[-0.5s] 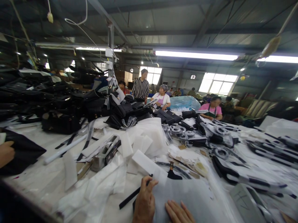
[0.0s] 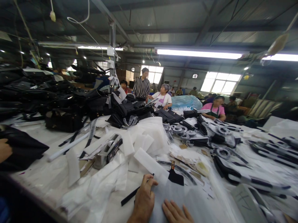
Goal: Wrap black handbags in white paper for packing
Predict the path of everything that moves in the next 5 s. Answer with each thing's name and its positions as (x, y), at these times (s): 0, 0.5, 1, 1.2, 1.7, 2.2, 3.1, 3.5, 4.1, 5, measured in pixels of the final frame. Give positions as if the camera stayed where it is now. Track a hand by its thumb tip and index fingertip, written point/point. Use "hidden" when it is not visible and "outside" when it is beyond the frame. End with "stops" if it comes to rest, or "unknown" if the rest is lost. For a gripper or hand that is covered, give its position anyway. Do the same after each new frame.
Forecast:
black handbag: (171, 199) (171, 199) (175, 208) (177, 211) (176, 210) (174, 206) (172, 209) (174, 211) (174, 211) (176, 212)
white wrapping paper sheet: (177, 203) (175, 205) (180, 211) (180, 214) (180, 212) (177, 206) (177, 206) (178, 212) (179, 210) (179, 214)
left hand: (147, 196)/(157, 185) (148, 192)/(156, 183) (167, 218)/(174, 203) (171, 221)/outside outside (168, 219)/(173, 207) outside/(172, 220) (170, 219)/(172, 220) outside/(178, 222) outside

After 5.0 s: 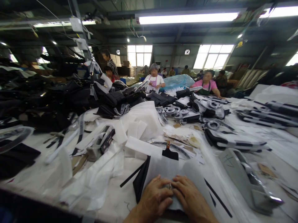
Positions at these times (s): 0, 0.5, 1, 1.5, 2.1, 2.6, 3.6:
white wrapping paper sheet: (173, 183) (177, 186) (177, 180) (179, 183) (175, 185) (173, 190) (172, 190)
flat white foam strip: (144, 147) (144, 147) (138, 144) (126, 131) stops
left hand: (172, 201)/(175, 195) (176, 204)/(174, 196) (177, 205)/(174, 194) (176, 204)/(175, 194) (167, 178)/(171, 174) (168, 176)/(166, 171) (170, 173)/(163, 167)
right hand: (174, 189)/(169, 186) (169, 169)/(164, 165) (148, 149)/(148, 148) (153, 151)/(153, 153) (170, 176)/(164, 176) (171, 167)/(168, 165) (169, 162)/(172, 160)

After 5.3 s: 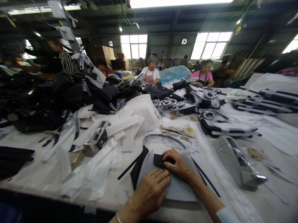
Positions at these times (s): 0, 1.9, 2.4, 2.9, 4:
black handbag: (164, 175) (163, 168) (165, 170) (165, 170) (165, 167)
white wrapping paper sheet: (171, 181) (169, 172) (171, 172) (173, 175) (173, 169)
left hand: (165, 188)/(172, 179) (163, 187)/(167, 177) (167, 193)/(168, 178) (168, 193)/(169, 180) (152, 154)/(156, 155)
right hand: (166, 163)/(164, 161) outside outside outside (161, 174)/(163, 155)

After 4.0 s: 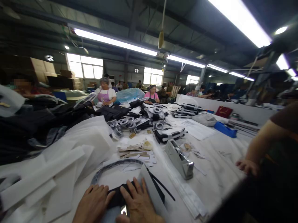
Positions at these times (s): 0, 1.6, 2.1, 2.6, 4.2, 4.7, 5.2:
white wrapping paper sheet: (133, 201) (127, 214) (130, 210) (132, 206) hidden hidden (128, 198)
left hand: (105, 195)/(112, 194) outside/(129, 215) unknown
right hand: (115, 221)/(120, 188) (132, 210)/(131, 184) (147, 149)/(146, 145) (143, 143)/(143, 141) (153, 148)/(155, 152) (84, 164)/(78, 164) (72, 165)/(64, 164)

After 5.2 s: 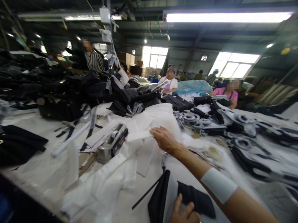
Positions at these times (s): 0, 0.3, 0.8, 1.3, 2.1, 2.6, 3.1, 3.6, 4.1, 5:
black handbag: (189, 207) (184, 215) (190, 211) (201, 221) (196, 216) (197, 217) (197, 217) (197, 217) (197, 217) (195, 213)
white wrapping paper sheet: (191, 198) outside outside outside outside outside outside outside outside (207, 222)
flat white foam strip: (143, 135) (178, 185) (198, 212) outside outside outside outside outside outside outside
left hand: outside outside outside outside outside/(202, 217) outside/(203, 219) outside outside stops
right hand: (155, 137)/(150, 132) (207, 202)/(186, 183) outside/(206, 207) outside/(194, 218) outside/(204, 219) outside outside outside outside outside

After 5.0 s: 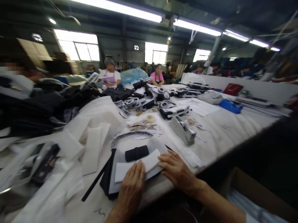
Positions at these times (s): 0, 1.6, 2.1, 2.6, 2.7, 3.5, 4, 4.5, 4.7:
black handbag: (136, 164) (137, 165) (137, 165) (140, 165) (140, 167) (137, 164) (138, 164) (137, 160) (135, 157)
white wrapping paper sheet: (140, 162) (141, 164) (141, 164) (143, 158) (143, 159) (140, 163) (140, 162) (138, 153) (136, 148)
flat white foam strip: (139, 166) (140, 166) (138, 166) (141, 161) (140, 162) (140, 168) (139, 167) (138, 159) (136, 157)
white foam tube: hidden hidden (259, 222) (171, 199) (150, 191) (126, 197) (126, 197) (128, 181) (126, 175)
left hand: (138, 177)/(144, 165) (138, 175)/(146, 163) (139, 175)/(145, 163) (140, 173)/(146, 161) (139, 171)/(147, 159) (140, 177)/(148, 164) (143, 179)/(149, 165) (141, 171)/(146, 160) (137, 171)/(143, 157)

